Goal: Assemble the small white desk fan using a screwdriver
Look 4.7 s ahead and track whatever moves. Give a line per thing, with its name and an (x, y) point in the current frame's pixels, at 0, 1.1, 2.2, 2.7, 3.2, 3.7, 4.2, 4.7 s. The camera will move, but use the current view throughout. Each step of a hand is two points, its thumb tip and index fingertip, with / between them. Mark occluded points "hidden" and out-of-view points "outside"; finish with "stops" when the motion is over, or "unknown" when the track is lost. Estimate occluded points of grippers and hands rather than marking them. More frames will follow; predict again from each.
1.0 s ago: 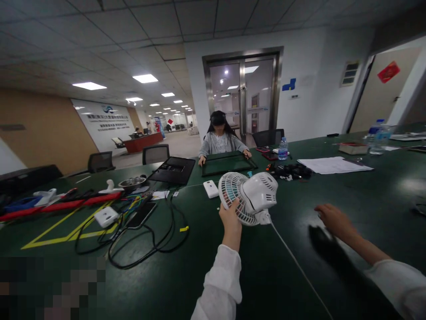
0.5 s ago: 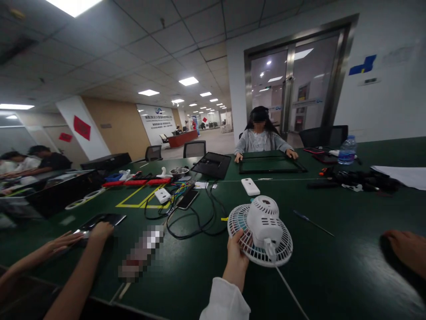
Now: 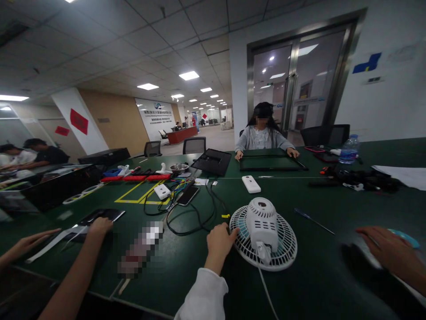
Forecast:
tiny metal screw: hidden hidden hidden (322, 168) (279, 190) hidden hidden hidden
left hand: (238, 227)/(234, 229) (267, 222)/(258, 202) (267, 223)/(260, 204) (267, 222)/(260, 204) (268, 223)/(259, 204) stops

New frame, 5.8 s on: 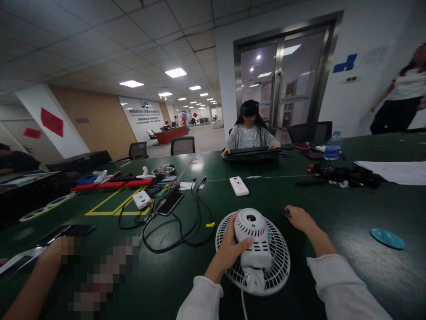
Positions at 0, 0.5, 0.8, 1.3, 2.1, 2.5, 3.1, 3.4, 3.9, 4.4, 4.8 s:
screwdriver with purple-blue handle: (290, 216) (290, 182) (265, 198) (260, 202) (258, 203) (259, 203) (256, 207) (257, 205) stops
right hand: (292, 216)/(284, 213) (297, 181)/(302, 172) (270, 196)/(274, 180) (262, 199)/(260, 184) (262, 199)/(261, 185) (261, 200)/(260, 185) (257, 201)/(250, 189) (264, 198)/(253, 186) (258, 199)/(252, 188) (264, 199)/(254, 186) (263, 197)/(256, 185)

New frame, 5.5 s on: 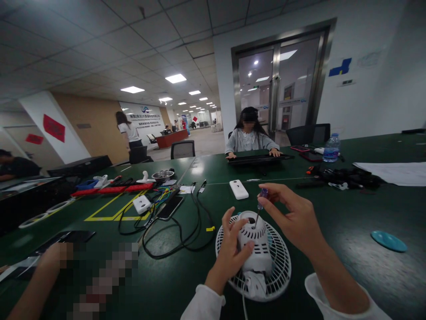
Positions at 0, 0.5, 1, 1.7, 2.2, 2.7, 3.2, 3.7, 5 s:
left hand: (251, 243)/(247, 221) (251, 245)/(255, 231) (251, 245)/(249, 226) (251, 245)/(251, 229) (252, 245)/(252, 229) (253, 246)/(253, 228) (252, 246)/(254, 229) (253, 246)/(253, 227) (253, 248)/(252, 226)

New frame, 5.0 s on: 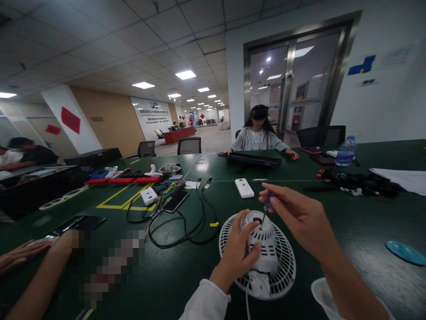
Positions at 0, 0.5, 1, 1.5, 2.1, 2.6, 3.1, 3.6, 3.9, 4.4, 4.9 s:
right hand: (271, 200)/(260, 186) (264, 201)/(260, 188) (267, 203)/(259, 192) (270, 201)/(259, 190) (275, 202)/(258, 192) (266, 203)/(262, 195) (273, 203)/(259, 191) (264, 201)/(266, 201) (268, 201)/(260, 190) (268, 205)/(261, 194) (267, 202)/(271, 200)

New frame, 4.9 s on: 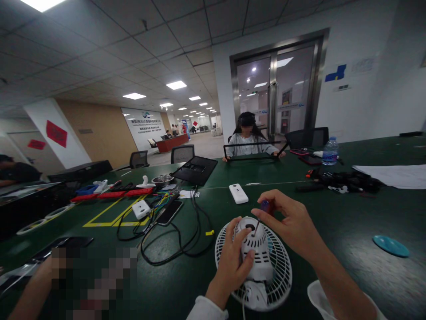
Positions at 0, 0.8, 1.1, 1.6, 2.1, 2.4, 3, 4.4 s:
left hand: (250, 251)/(250, 231) (250, 251)/(250, 231) (250, 251)/(242, 224) unknown
right hand: (255, 209)/(259, 207) (254, 212)/(246, 199) (253, 211)/(245, 200) (255, 209)/(245, 198) (257, 209)/(245, 200) (255, 208)/(246, 200) (251, 210)/(251, 204) (255, 206)/(250, 200)

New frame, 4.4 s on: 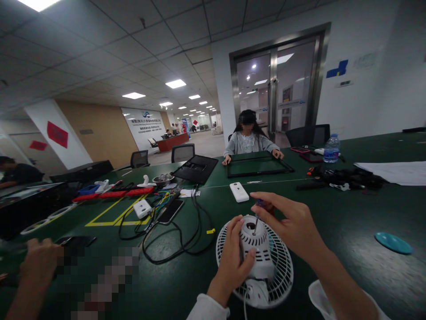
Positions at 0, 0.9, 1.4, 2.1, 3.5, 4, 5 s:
right hand: (256, 205)/(251, 199) (257, 207)/(249, 199) (257, 206)/(248, 196) (256, 208)/(243, 193) (252, 207)/(254, 204) (259, 204)/(247, 197) (254, 206)/(253, 203)

